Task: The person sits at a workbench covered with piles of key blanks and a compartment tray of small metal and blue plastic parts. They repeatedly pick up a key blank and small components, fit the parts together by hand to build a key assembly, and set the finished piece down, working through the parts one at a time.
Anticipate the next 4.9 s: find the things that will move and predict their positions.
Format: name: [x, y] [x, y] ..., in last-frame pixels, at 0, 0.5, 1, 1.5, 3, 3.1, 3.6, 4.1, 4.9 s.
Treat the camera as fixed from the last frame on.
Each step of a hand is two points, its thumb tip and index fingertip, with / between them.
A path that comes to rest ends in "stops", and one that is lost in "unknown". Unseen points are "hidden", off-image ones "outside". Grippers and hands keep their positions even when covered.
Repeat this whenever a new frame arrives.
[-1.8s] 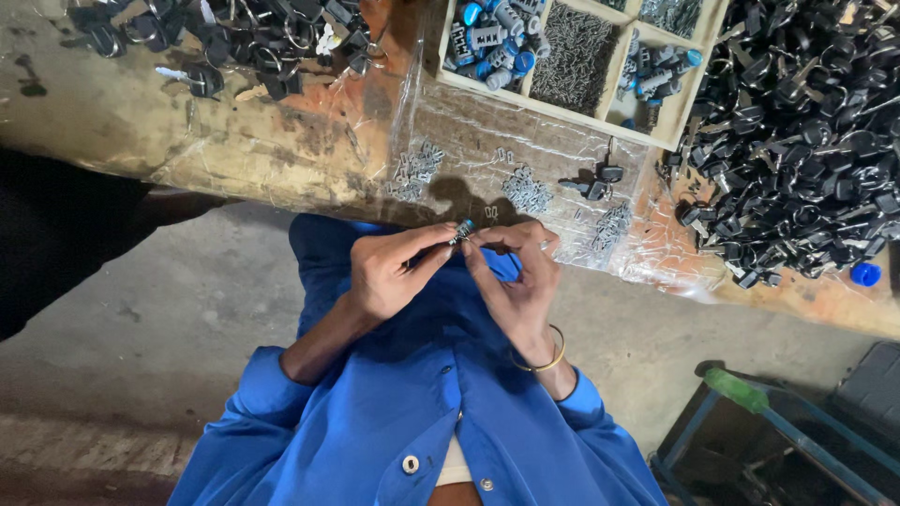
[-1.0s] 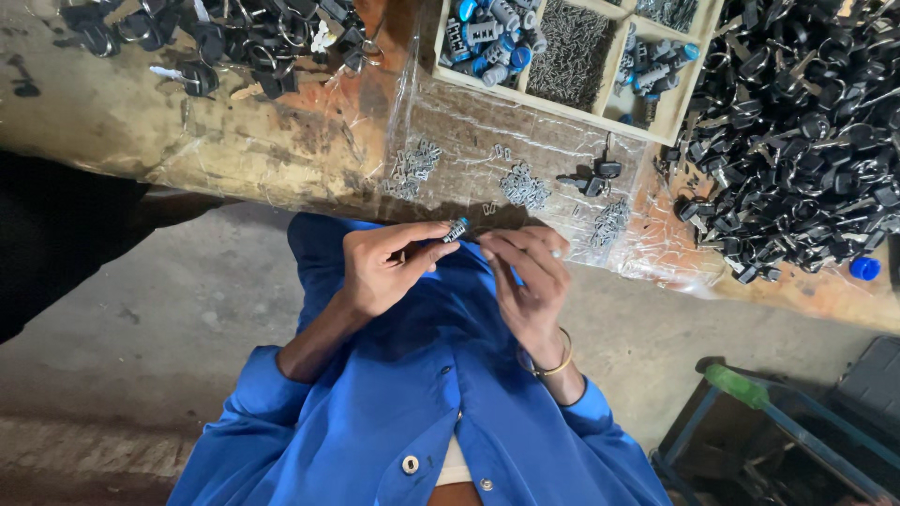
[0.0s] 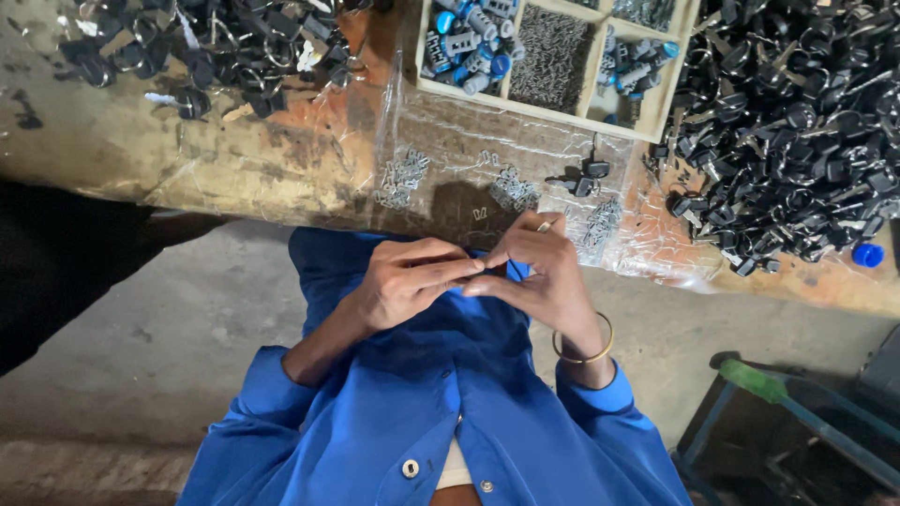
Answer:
pair of black-headed keys on a ring: [582, 176] [607, 257] [485, 261] hidden hidden hidden hidden hidden hidden
pair of black-headed keys on a ring: hidden hidden hidden hidden [650, 141] [656, 140] [630, 131] [630, 131] hidden
left hand: [463, 276]/[474, 263] [456, 259]/[464, 242] [458, 276]/[457, 259] [469, 329]/[457, 292] [672, 71]/[681, 73] [668, 85]/[688, 89] outside outside outside
right hand: [470, 282]/[490, 262] [600, 244]/[624, 232] [479, 285]/[489, 270] [731, 159]/[754, 156] [660, 160]/[688, 120] [665, 157]/[688, 116] [686, 6]/outside outside outside

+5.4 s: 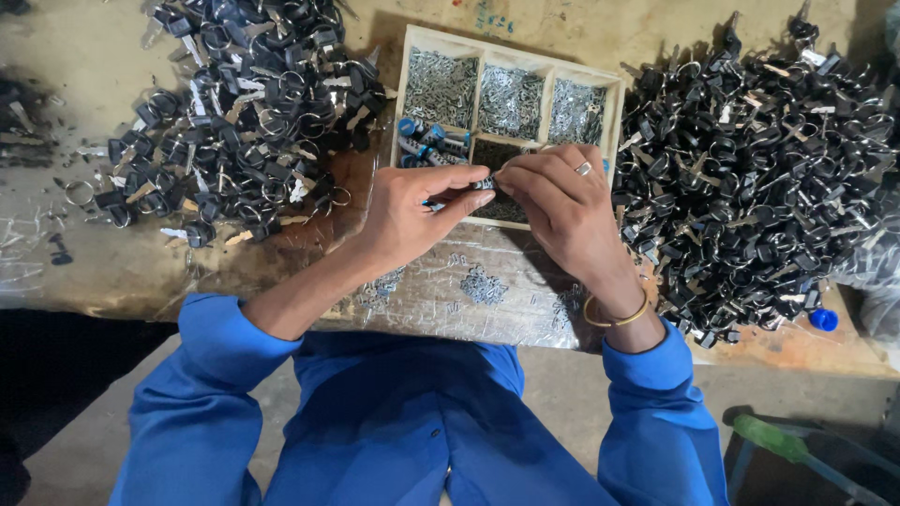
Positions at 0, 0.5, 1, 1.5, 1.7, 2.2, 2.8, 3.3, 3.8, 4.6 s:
right hand: [509, 193]/[502, 174] [513, 167]/[527, 163] [501, 179]/[499, 169] [496, 174]/[499, 164] [497, 176]/[499, 167] [499, 175]/[499, 167] [493, 179]/[498, 165] [498, 172]/[497, 162] [495, 182]/[496, 159] [516, 158]/[529, 147]

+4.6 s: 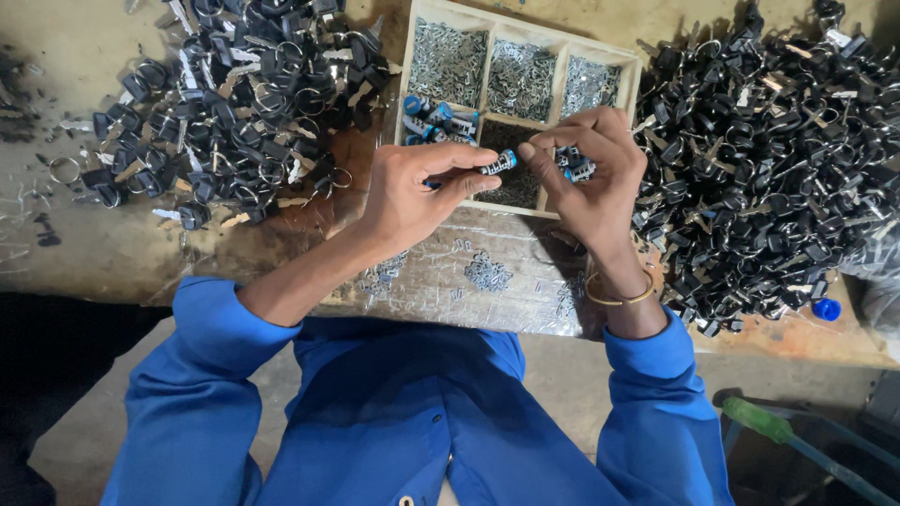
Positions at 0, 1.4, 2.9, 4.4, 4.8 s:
blue-capped lock cylinder: [499, 163] [498, 173] stops
left hand: [489, 177]/[490, 155] [490, 193]/[490, 169] [491, 188]/[493, 164] [488, 189]/[484, 176] [483, 187]/[483, 176]
right hand: [527, 149]/[542, 138] [532, 162]/[545, 151] [514, 179]/[515, 170] [511, 176]/[507, 165] [522, 173]/[514, 151]

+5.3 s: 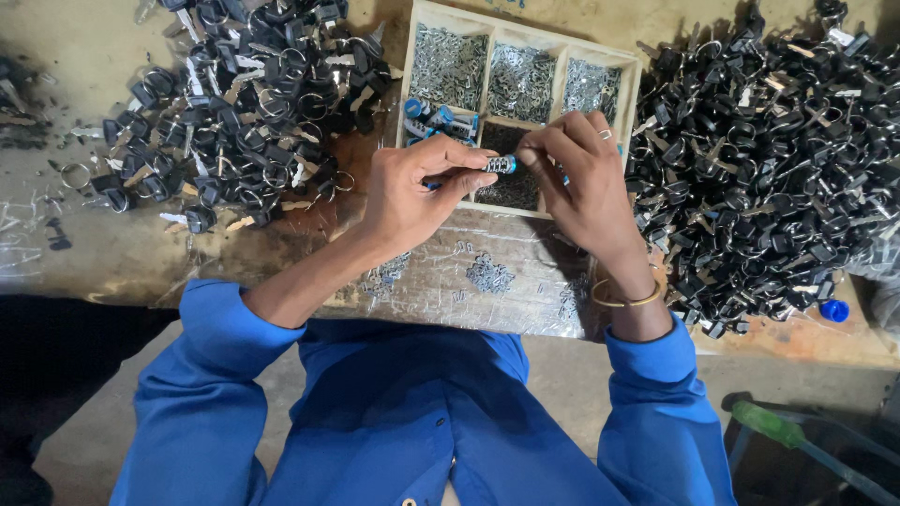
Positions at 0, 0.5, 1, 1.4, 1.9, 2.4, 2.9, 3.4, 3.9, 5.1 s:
blue-capped lock cylinder: [501, 164] [503, 165] [506, 166] [506, 167] [508, 169] [501, 172] [508, 179] [511, 251] [428, 334] [426, 352]
left hand: [483, 175]/[482, 163] [483, 174]/[484, 163] [486, 175]/[487, 163] [487, 175]/[488, 163] [488, 177]/[489, 165] [488, 181]/[488, 170] [492, 190]/[490, 180] [497, 260]/[491, 250] [421, 347]/[411, 323] [414, 361]/[414, 350]
right hand: [528, 157]/[531, 149] [532, 161]/[537, 140] [601, 151]/[615, 151] [582, 171]/[598, 166] [581, 168]/[584, 150] [515, 172]/[510, 159] [605, 226]/[612, 213] [567, 320]/[576, 296] [471, 369]/[486, 342] [445, 367]/[438, 351]

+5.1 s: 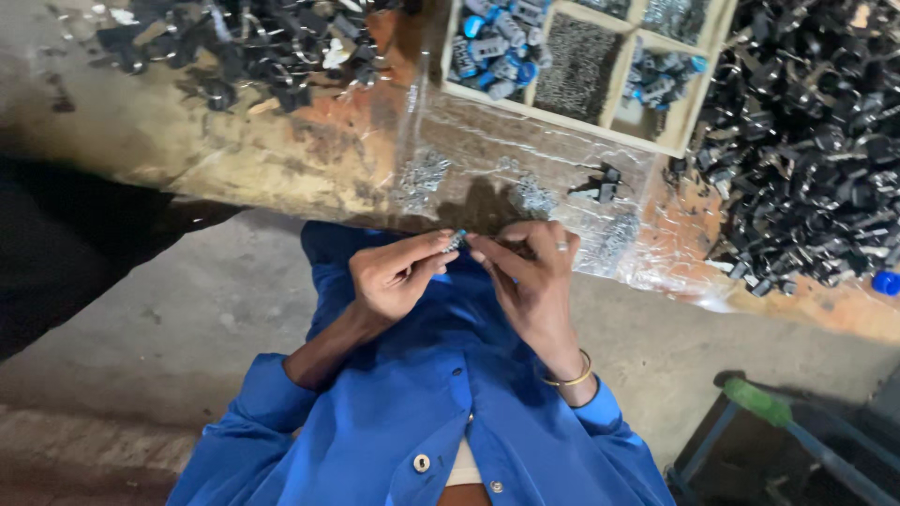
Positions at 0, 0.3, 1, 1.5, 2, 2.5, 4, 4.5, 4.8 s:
blue-capped lock cylinder: [454, 240] [345, 232] [407, 253] [426, 254] [435, 255] [426, 262] [473, 251] stops
left hand: [438, 251]/[440, 235] [349, 246]/[334, 232] [400, 267]/[393, 251] [420, 270]/[412, 253] [430, 270]/[423, 253] [418, 272]/[412, 258] [453, 259]/[460, 244] [458, 265]/[456, 250] [450, 269]/[457, 256]
right hand: [475, 259]/[470, 236] [385, 264]/[381, 211] [452, 266]/[457, 235] [464, 273]/[461, 262] [446, 268]/[450, 256] [445, 277]/[452, 248] [547, 271]/[568, 253] [485, 278]/[487, 268] [472, 275]/[489, 269]

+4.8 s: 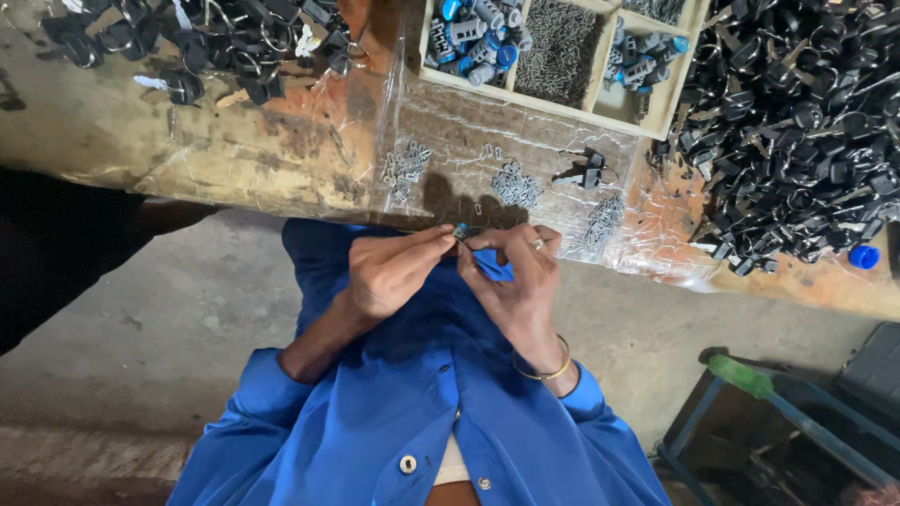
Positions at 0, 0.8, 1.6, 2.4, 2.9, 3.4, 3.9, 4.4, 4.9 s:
blue-capped lock cylinder: [458, 232] [432, 228] [359, 230] [422, 235] [426, 233] [472, 268] [468, 248] [470, 257] hidden
pair of black-headed keys on a ring: [585, 170] [585, 170] [585, 170] [585, 170] [585, 170] [585, 170] [557, 242] [485, 248] hidden
left hand: [437, 248]/[444, 233] [419, 242]/[418, 226] [347, 244]/[344, 231] [406, 248]/[407, 234] [412, 252]/[414, 241] [466, 274]/[470, 258] [457, 246]/[467, 232] [464, 262]/[465, 247] [474, 298]/[468, 265]
right hand: [460, 253]/[478, 245] [453, 248]/[451, 242] [400, 258]/[393, 231] [446, 244]/[448, 234] [430, 256]/[440, 230] [542, 201]/[566, 168] [555, 253]/[565, 230] [480, 270]/[488, 246] [701, 121]/[771, 87]

